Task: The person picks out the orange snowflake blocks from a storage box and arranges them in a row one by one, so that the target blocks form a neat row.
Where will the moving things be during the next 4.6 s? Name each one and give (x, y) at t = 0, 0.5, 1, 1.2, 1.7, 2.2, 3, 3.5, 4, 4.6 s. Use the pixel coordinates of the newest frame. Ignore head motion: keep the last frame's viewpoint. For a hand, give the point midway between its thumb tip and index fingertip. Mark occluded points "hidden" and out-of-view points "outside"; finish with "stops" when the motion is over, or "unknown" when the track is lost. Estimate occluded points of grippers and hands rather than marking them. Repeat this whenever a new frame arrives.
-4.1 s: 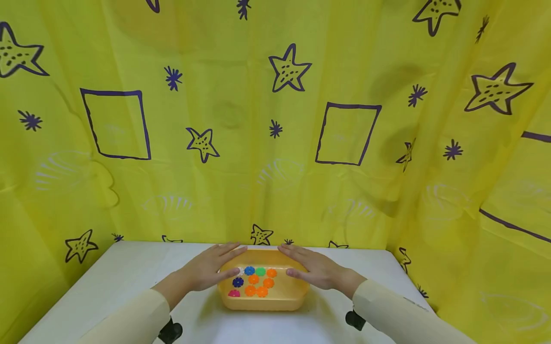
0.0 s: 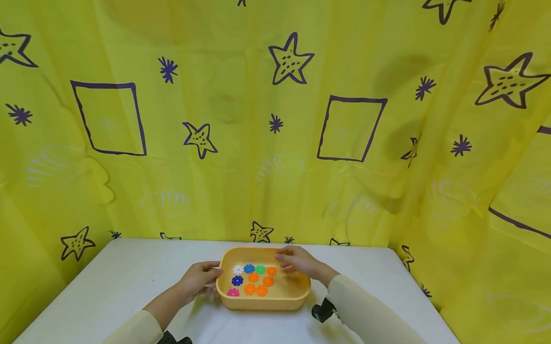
right hand: (280, 257) (279, 260) (277, 262) (277, 261) (276, 263) (275, 264) (274, 268) stops

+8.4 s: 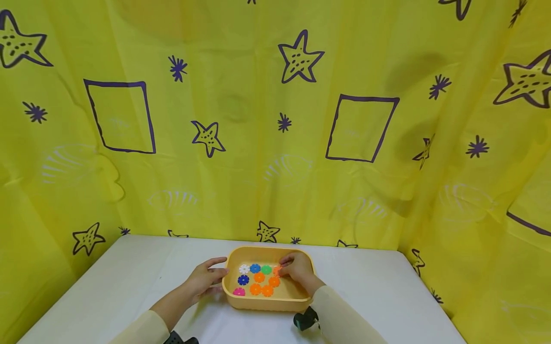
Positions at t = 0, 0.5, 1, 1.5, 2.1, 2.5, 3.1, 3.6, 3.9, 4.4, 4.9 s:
orange snowflake block: (277, 270) (277, 270) (277, 270) (278, 269) (278, 268) (278, 266) (279, 265) (281, 265) (284, 265) (288, 262) (293, 259)
right hand: (283, 271) (283, 271) (283, 271) (282, 269) (281, 267) (282, 267) (284, 264) (286, 264) (289, 263) (293, 260) (298, 257)

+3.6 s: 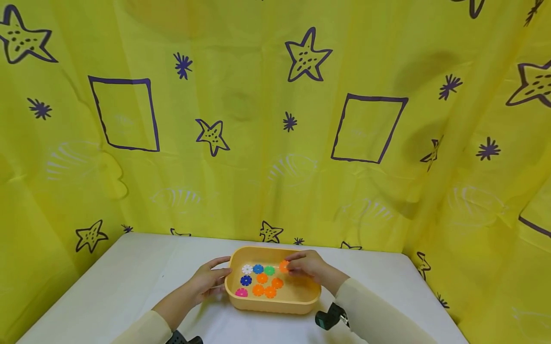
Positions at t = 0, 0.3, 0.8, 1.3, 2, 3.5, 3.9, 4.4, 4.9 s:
orange snowflake block: (284, 267) (287, 266) (291, 263) (297, 261) (305, 257) (324, 262) (327, 266) (329, 271) (329, 275)
right hand: (290, 265) (293, 264) (297, 261) (302, 259) (311, 256) (331, 261) (333, 265) (335, 270) (335, 274)

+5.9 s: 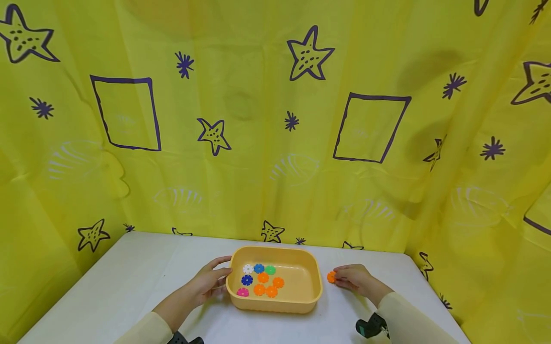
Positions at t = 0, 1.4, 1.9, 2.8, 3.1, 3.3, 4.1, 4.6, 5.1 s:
right hand: (339, 275) (337, 266) (321, 261) (300, 268) (296, 272) (294, 273) (289, 276) (287, 277) (283, 280)

